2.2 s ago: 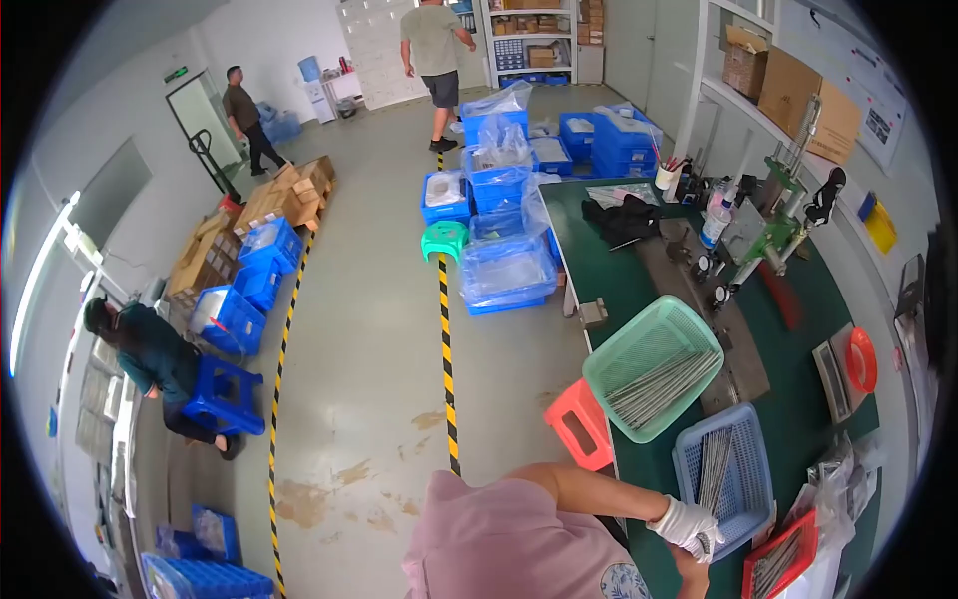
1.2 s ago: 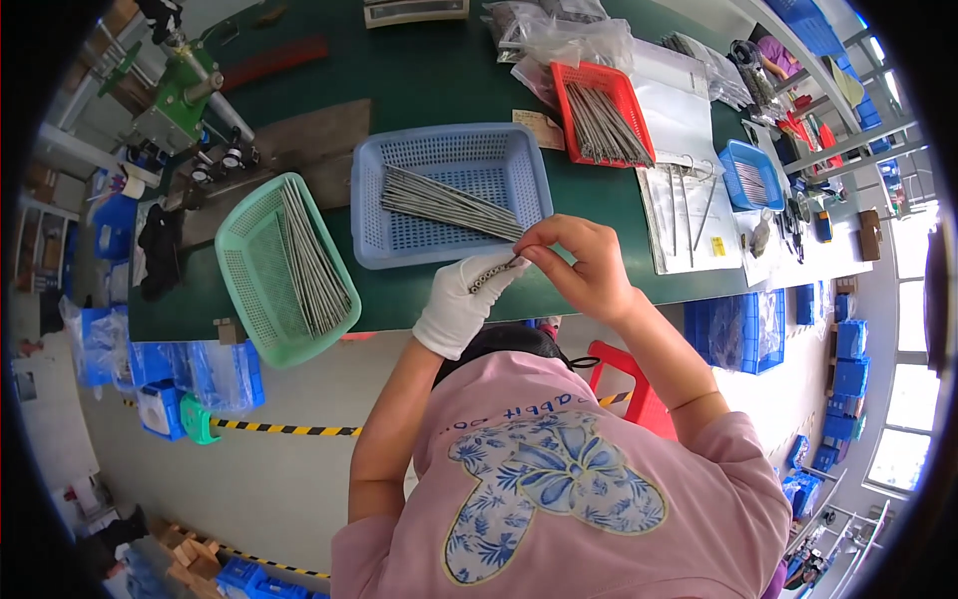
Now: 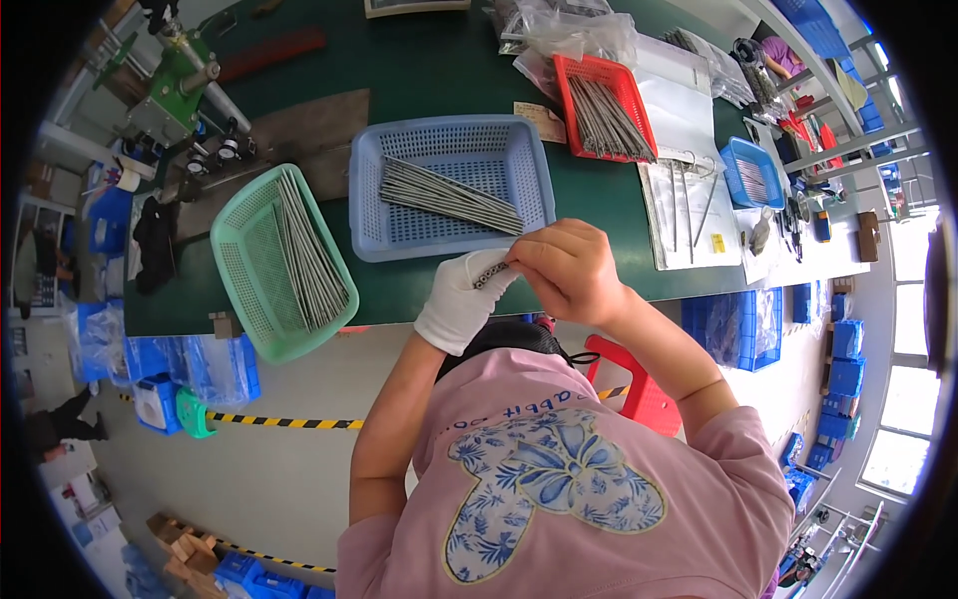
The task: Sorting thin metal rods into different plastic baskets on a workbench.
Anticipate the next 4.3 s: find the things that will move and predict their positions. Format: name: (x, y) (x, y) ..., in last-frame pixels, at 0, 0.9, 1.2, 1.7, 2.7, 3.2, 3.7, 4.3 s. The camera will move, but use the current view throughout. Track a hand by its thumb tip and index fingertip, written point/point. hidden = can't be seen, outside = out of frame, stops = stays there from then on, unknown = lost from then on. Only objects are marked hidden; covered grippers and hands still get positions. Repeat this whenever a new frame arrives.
bundle of thin metal rods: (489, 274) (488, 272) (486, 274) (488, 275) (489, 280) (487, 279) (490, 281) (541, 210)
left hand: (516, 273)/(516, 253) (515, 270)/(514, 253) (511, 272)/(513, 256) (510, 272)/(517, 257) (506, 279)/(516, 260) (507, 280)/(517, 260) (510, 277)/(523, 259) (573, 187)/(557, 193)
right hand: (524, 263)/(519, 256) (518, 264)/(511, 258) (516, 266)/(509, 260) (514, 270)/(507, 265) (510, 277)/(502, 271) (508, 278)/(500, 274) (512, 291)/(502, 287) (664, 280)/(658, 276)

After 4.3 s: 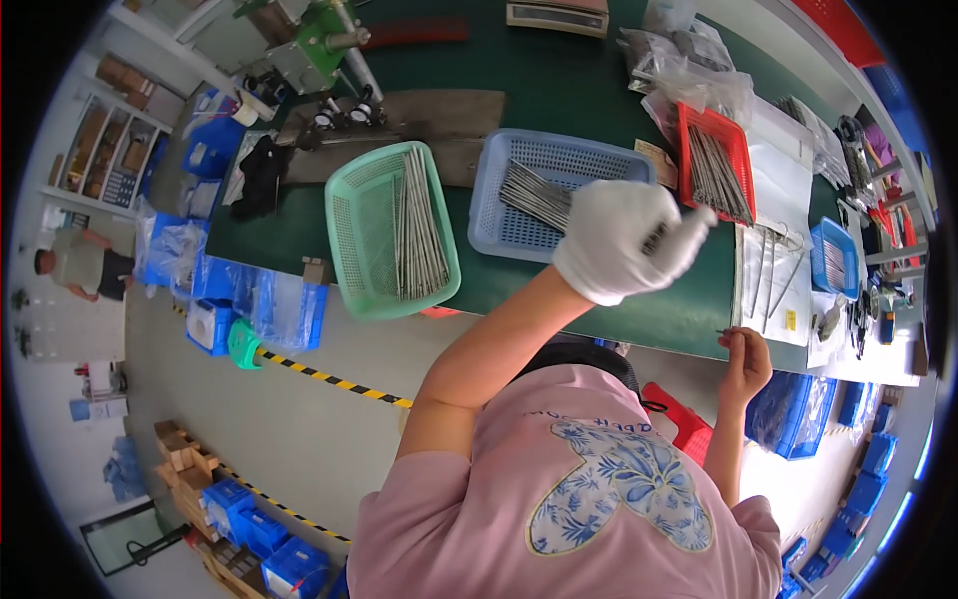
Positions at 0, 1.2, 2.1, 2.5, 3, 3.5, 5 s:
bundle of thin metal rods: (656, 238) (554, 212) hidden hidden hidden hidden hidden
bundle of thin metal rods: hidden hidden (417, 227) (413, 226) (345, 173) (556, 269) (581, 290)
left hand: (686, 224)/(671, 227) (622, 239)/(605, 240) (422, 262)/(427, 257) (429, 259)/(423, 259) (331, 137)/(341, 133) (581, 267)/(588, 261) (604, 293)/(611, 283)
right hand: (737, 336)/(733, 331) (727, 376)/(725, 375) (683, 381)/(680, 381) (676, 379)/(675, 376) (674, 372)/(672, 368) (661, 310)/(664, 301) (620, 292)/(614, 281)

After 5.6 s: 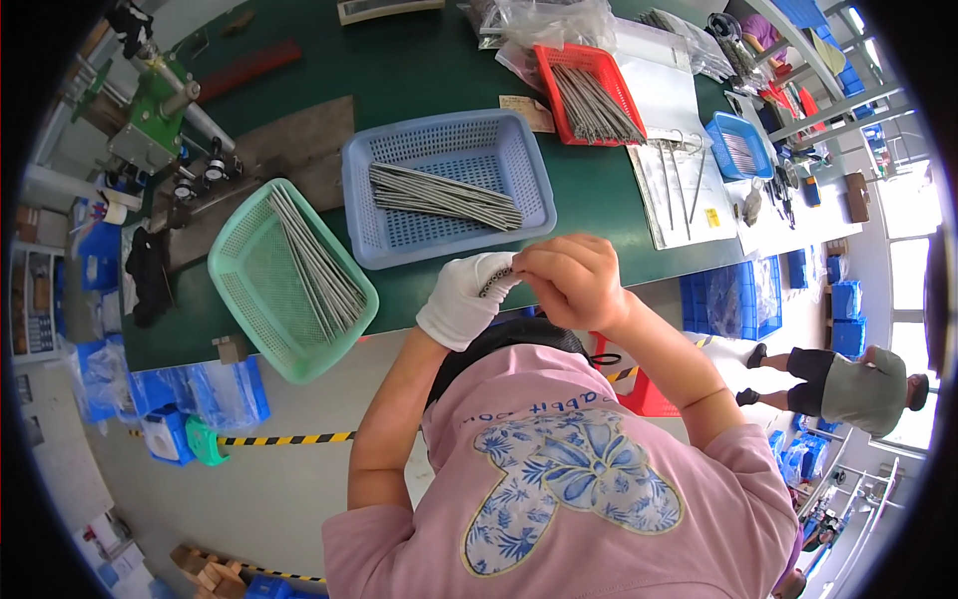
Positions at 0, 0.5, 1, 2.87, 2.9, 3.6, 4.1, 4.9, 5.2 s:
right hand: (529, 271)/(526, 267) (531, 259)/(532, 251) (527, 271)/(521, 262) (527, 249)/(522, 245) (524, 248)/(518, 245) (518, 268)/(506, 261) (519, 267)/(511, 260) (520, 269)/(508, 265) (519, 276)/(510, 267)

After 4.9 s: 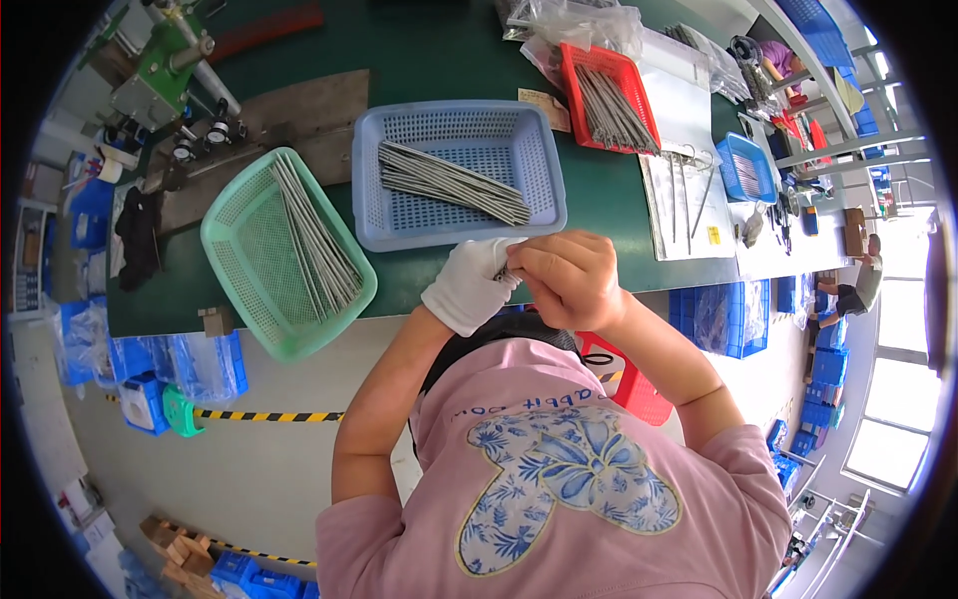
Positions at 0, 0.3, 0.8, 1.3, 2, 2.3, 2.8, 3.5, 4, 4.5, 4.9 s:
bundle of thin metal rods: (504, 271) (505, 272) (496, 263) (495, 260) (494, 262) (494, 263) (502, 271) (506, 253) (509, 246) (410, 248) (476, 276)
left hand: (521, 270)/(532, 252) (523, 271)/(532, 254) (521, 259)/(526, 245) (516, 258)/(521, 240) (509, 260)/(523, 239) (509, 260)/(523, 238) (515, 263)/(520, 253) (517, 258)/(524, 240) (522, 245)/(517, 242) (330, 206)/(351, 204) (351, 264)/(367, 258)
right hand: (532, 267)/(522, 261) (531, 274)/(525, 264) (518, 261)/(514, 253) (518, 251)/(513, 248) (518, 261)/(512, 255) (517, 266)/(510, 259) (519, 277)/(512, 271) (514, 267)/(511, 257) (523, 268)/(516, 266) (529, 309)/(523, 314) (493, 271)/(477, 242)

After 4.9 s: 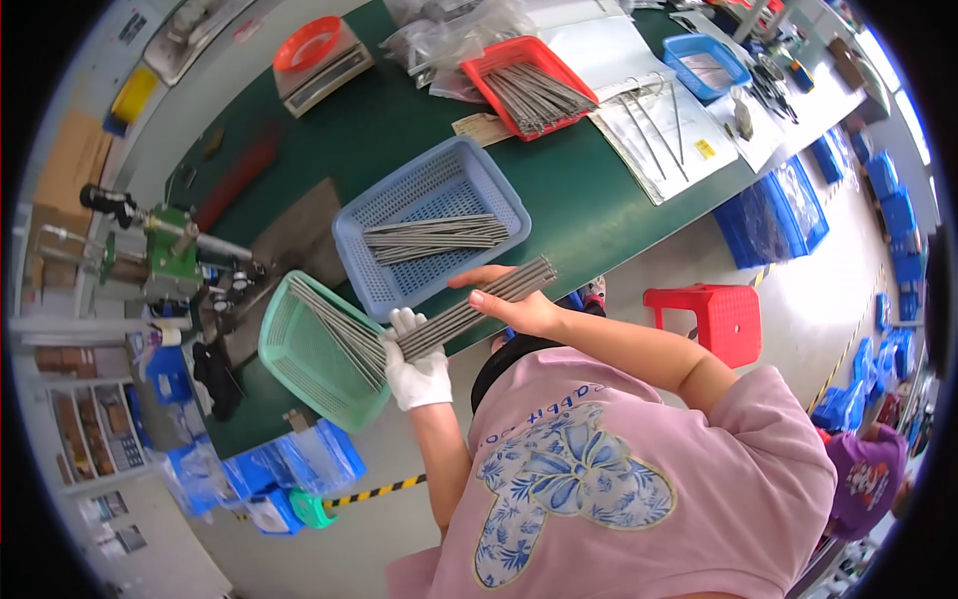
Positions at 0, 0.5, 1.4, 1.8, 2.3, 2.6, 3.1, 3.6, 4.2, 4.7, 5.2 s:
bundle of thin metal rods: (476, 308) (453, 298) (430, 309) (447, 309) (458, 305) (463, 303) stops
left hand: (380, 339)/(388, 329) (446, 339)/(420, 312) (434, 291)/(434, 278) (461, 295)/(456, 281) (472, 295)/(465, 280) (476, 295)/(470, 280) stops
right hand: (470, 303)/(456, 283) (441, 318)/(452, 312) (519, 284)/(513, 278) (452, 284)/(445, 277) (452, 282)/(445, 278) (456, 285)/(449, 280) (457, 288)/(450, 286) (462, 295)/(449, 296) stops

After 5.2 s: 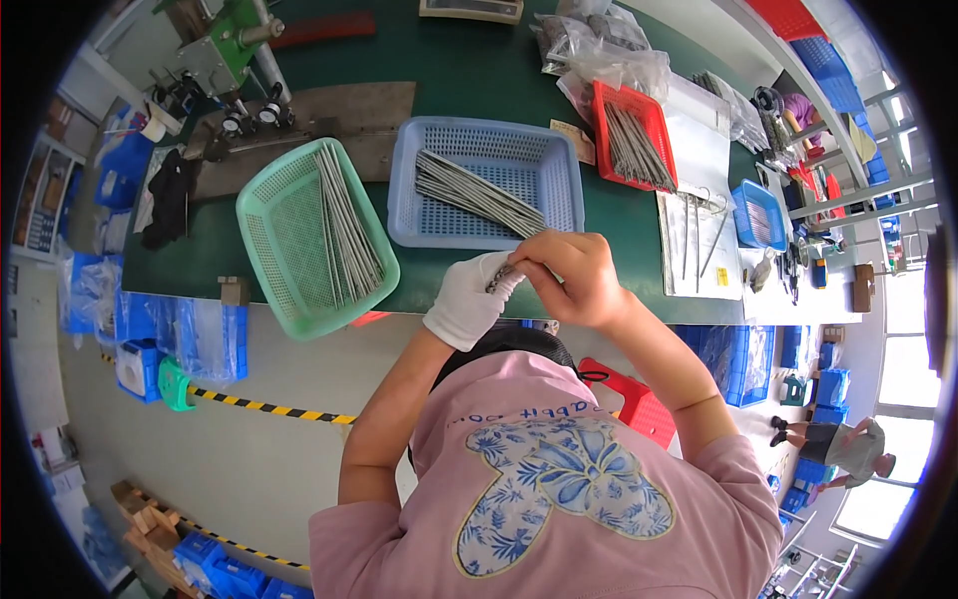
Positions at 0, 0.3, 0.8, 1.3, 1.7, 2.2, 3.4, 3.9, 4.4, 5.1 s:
bundle of thin metal rods: (500, 277) (500, 278) (498, 280) (495, 280) (499, 282) (539, 200) hidden hidden hidden hidden
bundle of thin metal rods: hidden hidden hidden hidden hidden hidden (348, 223) (328, 232) (324, 241) (316, 234)
left hand: (520, 276)/(519, 260) (518, 277)/(521, 257) (513, 282)/(524, 253) (509, 279)/(526, 253) (515, 278)/(527, 260) (580, 196)/(547, 199) (356, 230)/(324, 234) (350, 235)/(343, 230) (320, 263)/(319, 258) (322, 275)/(328, 270)
right hand: (527, 266)/(519, 262) (523, 270)/(517, 264) (518, 280)/(514, 273) (517, 284)/(512, 278) (519, 285)/(509, 282) (647, 287)/(655, 254) (594, 301)/(587, 274) (586, 319)/(581, 293) (579, 312)/(574, 287) (570, 316)/(566, 296)

